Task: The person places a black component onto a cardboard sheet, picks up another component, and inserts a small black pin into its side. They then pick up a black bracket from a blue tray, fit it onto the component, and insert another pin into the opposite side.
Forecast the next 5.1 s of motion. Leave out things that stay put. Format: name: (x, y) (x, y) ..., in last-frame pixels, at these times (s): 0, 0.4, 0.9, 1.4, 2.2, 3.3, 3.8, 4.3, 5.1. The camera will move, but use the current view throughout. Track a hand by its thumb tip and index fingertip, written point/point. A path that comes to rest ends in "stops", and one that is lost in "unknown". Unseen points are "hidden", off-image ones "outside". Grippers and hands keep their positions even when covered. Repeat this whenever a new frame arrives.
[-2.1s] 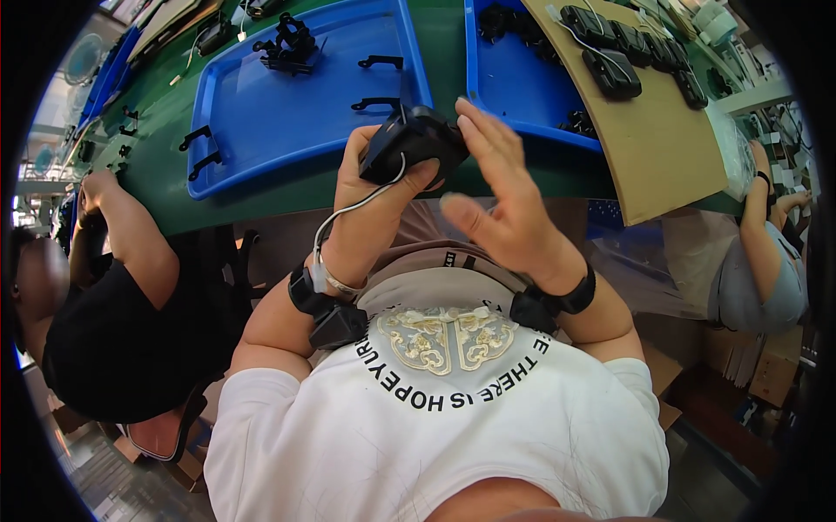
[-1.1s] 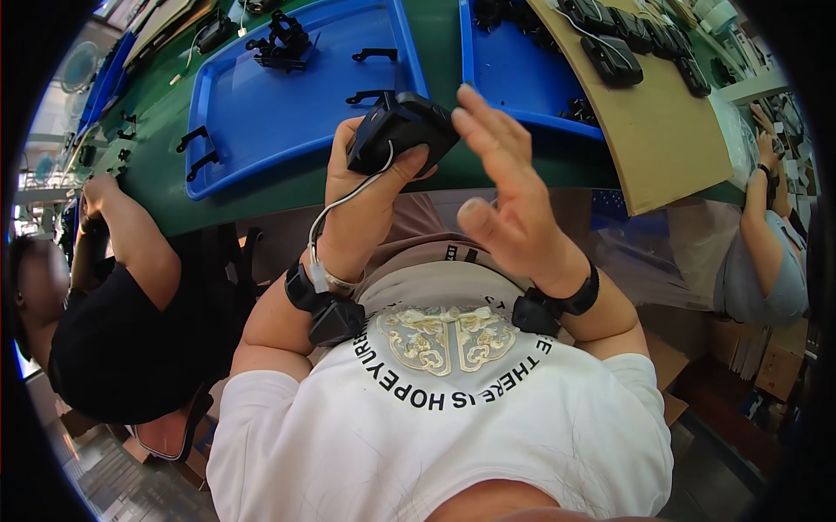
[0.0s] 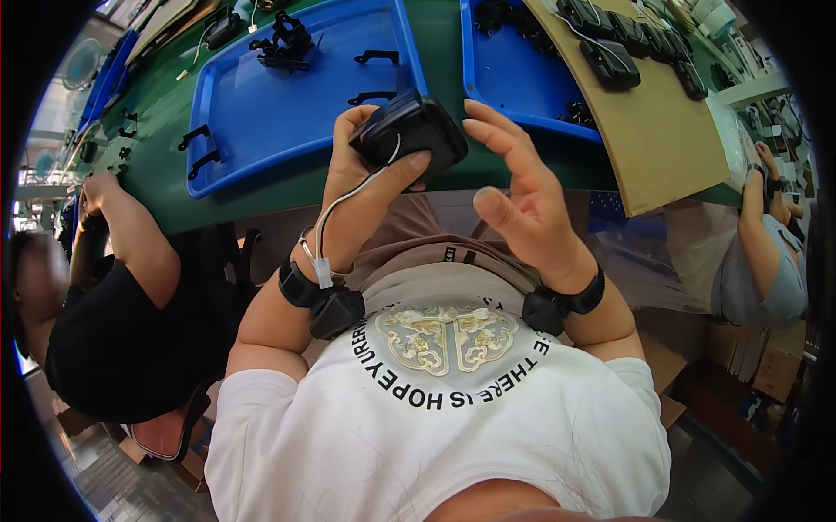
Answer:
black component with white cable and fitted bracket: (410, 137) (442, 164) (448, 158) (450, 154) outside outside outside hidden hidden
black component with white cable: (610, 64) (610, 64) (610, 64) (610, 64) (610, 64) (610, 64) (650, 70) (458, 149) (373, 183)
black U-shaped bracket: (385, 77) (385, 77) (385, 77) (385, 77) (385, 77) (385, 77) (385, 77) (385, 77) (445, 112)
left hand: (421, 152)/(390, 117) (433, 174)/(427, 121) (398, 131)/(419, 115) (396, 129)/(418, 120) (481, 49)/(481, 28) (501, 105)/(503, 74) (493, 96)/(498, 73) (466, 166)/(470, 107) (377, 196)/(365, 146)
right hand: (472, 200)/(479, 113) (485, 173)/(474, 126) (497, 170)/(488, 121) unknown

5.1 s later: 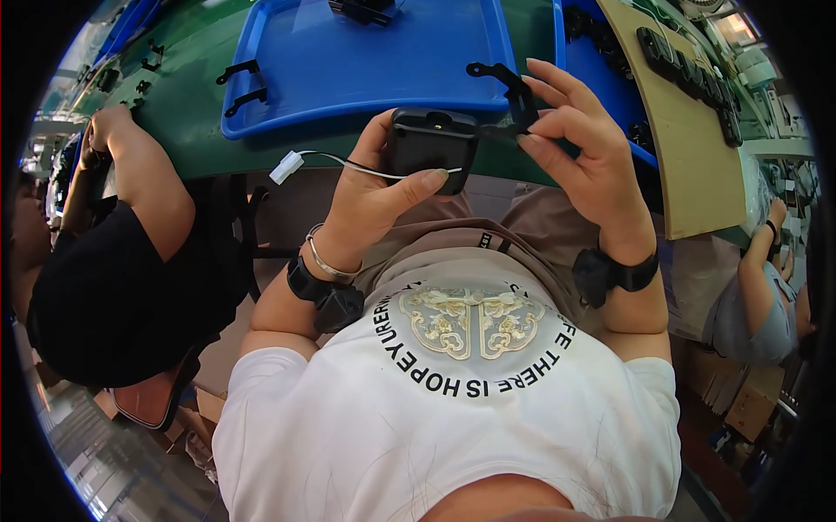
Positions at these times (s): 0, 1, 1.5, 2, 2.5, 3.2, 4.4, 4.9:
black component with white cable: (430, 151) (497, 137) (483, 115) (489, 132) (479, 135) (474, 142) (501, 189) (504, 184)
black U-shaped bracket: (515, 99) (506, 182) (494, 167) (500, 183) (490, 183) (487, 194) (495, 245) (496, 237)
handful of black knob-headed pins: (580, 25) (580, 25) (580, 25) (575, 29) (584, 100) stops
left hand: (434, 165)/(424, 114) (480, 148)/(475, 122) (474, 130)/(446, 90) (483, 155)/(459, 97) (476, 159)/(457, 107) (468, 164)/(450, 108) (507, 224)/(495, 150) (516, 218)/(494, 153)
right hand: (524, 135)/(532, 131) (500, 183)/(520, 130) (501, 157)/(527, 89) (571, 17)/(569, 13) (609, 78)/(604, 66) (579, 72)/(581, 65) (527, 223)/(546, 197) (537, 188)/(540, 199)

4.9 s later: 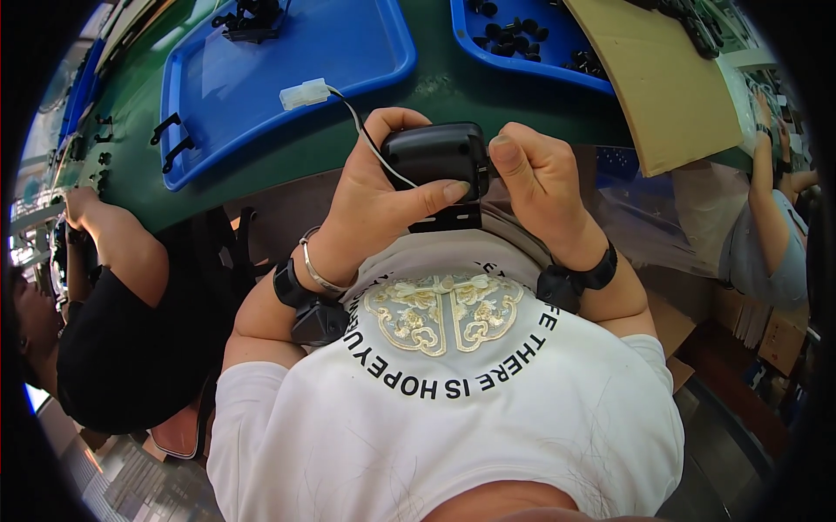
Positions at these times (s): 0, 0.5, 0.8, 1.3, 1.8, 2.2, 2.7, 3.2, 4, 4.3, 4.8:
black component with white cable: (434, 161) (426, 148) (423, 148) (420, 145) (421, 143) (422, 145) (417, 142) (397, 118) (378, 105) (370, 95) (375, 98)
black U-shaped bracket: (445, 219) (441, 205) (437, 206) (435, 202) (437, 199) (437, 199) (435, 196) (433, 170) (423, 151) (415, 138) (419, 139)
small black knob-headed pin: (492, 164) (485, 148) (483, 156) (480, 153) (476, 146) (479, 149) (474, 143) (452, 111) (427, 86) (417, 72) (428, 89)
left hand: (463, 192)/(426, 125) (453, 172)/(416, 115) (452, 173)/(413, 114) (446, 168)/(410, 112) (450, 168)/(413, 111) (448, 167)/(410, 109) (453, 169)/(412, 111) (421, 133)/(378, 88) (404, 118)/(362, 90) (397, 108)/(355, 82) (400, 110)/(357, 85)
right hand: (480, 153)/(492, 163) (488, 151)/(492, 143) (480, 155)/(483, 143) (473, 157)/(481, 139) (485, 152)/(491, 138) (481, 153)/(485, 147) (475, 152)/(482, 146) (481, 176)/(453, 100) (479, 150)/(445, 75) (473, 169)/(438, 82) (467, 168)/(425, 96)

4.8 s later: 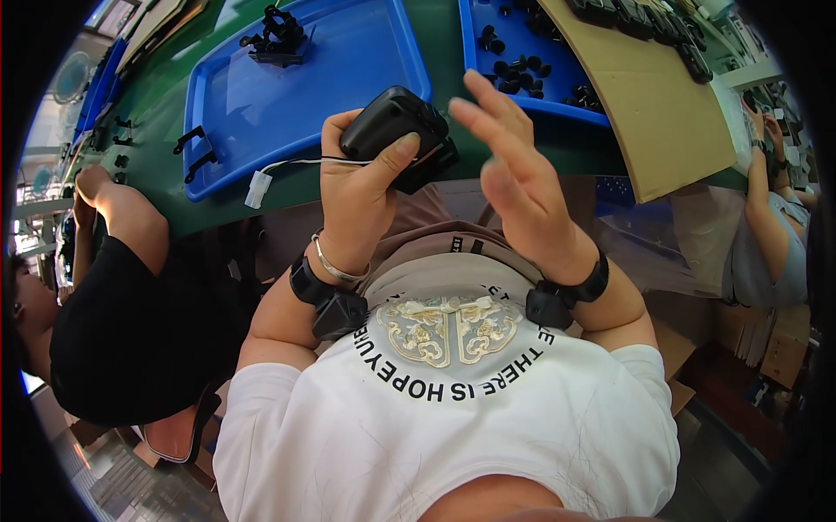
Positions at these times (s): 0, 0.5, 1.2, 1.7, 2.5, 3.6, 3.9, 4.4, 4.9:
black component with white cable: (389, 129) (390, 134) (387, 136) (392, 135) (434, 169) (456, 220) (450, 218) (438, 187) (438, 182)
black U-shaped bracket: (428, 168) (431, 175) (422, 179) (425, 180) (449, 218) (464, 184) (457, 178) (425, 137) (427, 133)
small black knob-headed pin: (438, 123) (436, 123) (431, 128) (439, 132) (479, 148) hidden hidden hidden hidden
small black knob-headed pin: hidden hidden hidden hidden hidden hidden hidden (551, 93) (487, 183)
left hand: (412, 142)/(373, 116) (409, 144)/(373, 118) (410, 150)/(374, 121) (412, 150)/(376, 122) (450, 186)/(425, 144) (450, 223)/(456, 173) (451, 219)/(461, 169) (430, 175)/(436, 142) (439, 173)/(433, 141)
right hand: (470, 200)/(435, 132) (474, 168)/(442, 116) (474, 180)/(444, 118) unknown

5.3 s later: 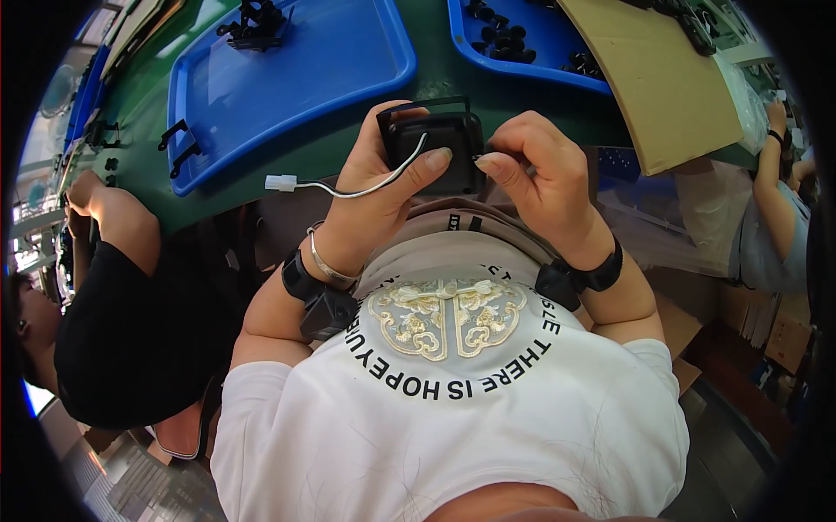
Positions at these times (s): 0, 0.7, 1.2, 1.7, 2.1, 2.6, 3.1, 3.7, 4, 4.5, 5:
black component with white cable: (434, 154) (427, 148) (421, 141) (436, 147) (432, 139) (432, 135) (437, 140) (443, 141) (427, 124) (414, 118) (440, 130)
black U-shaped bracket: (423, 107) (417, 108) (405, 99) (430, 111) (421, 101) (421, 100) (427, 106) (419, 125) (389, 120) (377, 120) (413, 127)
small black knob-headed pin: (486, 157) (479, 141) (478, 140) (493, 141) (489, 139) (489, 139) (492, 133) (487, 119) (478, 111) (466, 101) (486, 114)
left hand: (443, 153)/(427, 110) (440, 150)/(414, 106) (433, 141)/(408, 101) (451, 157)/(420, 106) (447, 146)/(412, 95) (449, 146)/(412, 96) (453, 150)/(416, 98) (454, 164)/(433, 115) (441, 147)/(411, 104) (434, 140)/(400, 104) (456, 158)/(425, 115)
right hand: (483, 160)/(493, 146) (475, 134)/(480, 120) (483, 148)/(482, 129) (482, 156)/(490, 147) (493, 142)/(496, 130) (494, 132)/(493, 135) (489, 131)/(492, 142) (493, 112)/(487, 134) (507, 139)/(482, 104) (488, 193)/(468, 110) (495, 127)/(491, 105)

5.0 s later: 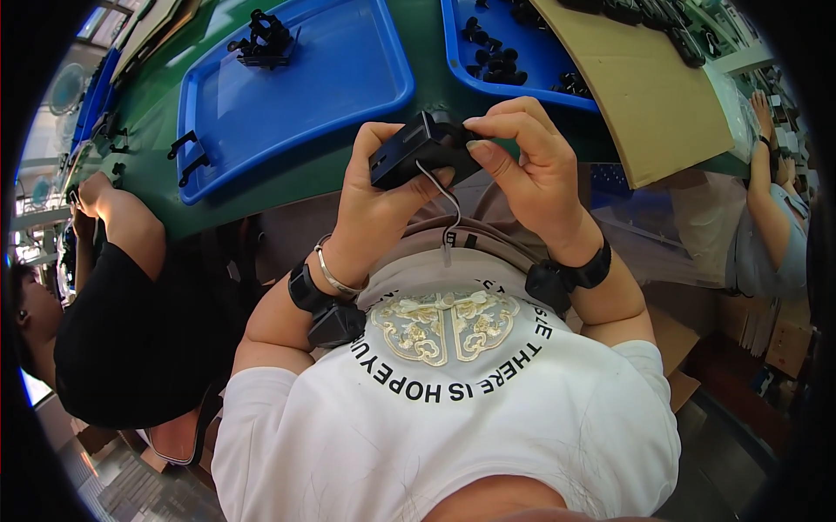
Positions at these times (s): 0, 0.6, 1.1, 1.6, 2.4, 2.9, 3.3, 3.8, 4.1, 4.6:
black component with white cable: (426, 150) (430, 158) (432, 164) (424, 146) (438, 161) (468, 178) (468, 211) (460, 213) (459, 218) (469, 219)
black U-shaped bracket: (401, 147) (420, 163) (424, 167) (386, 135) (422, 146) (416, 170) (421, 222) (409, 230) (416, 239) (433, 249)
small black knob-headed pin: (468, 134) (473, 144) (478, 150) (468, 130) (476, 139) (482, 137) (471, 167) (458, 170) (458, 176) (475, 177)
left hand: (441, 176)/(412, 136) (439, 186)/(417, 144) (438, 189)/(420, 145) (434, 167)/(410, 131) (451, 184)/(422, 147) (455, 230)/(431, 126) (447, 249)/(458, 172) (447, 247)/(447, 180) (447, 244)/(460, 189) (451, 237)/(480, 198)
right hand: (476, 147)/(472, 125) (475, 143)/(482, 140) (477, 149)/(486, 161) (506, 131)/(488, 133) (472, 144)/(481, 155) (490, 159)/(478, 127) (479, 188)/(461, 159) (479, 192)/(456, 162) (475, 173)/(466, 161) (481, 180)/(469, 169)

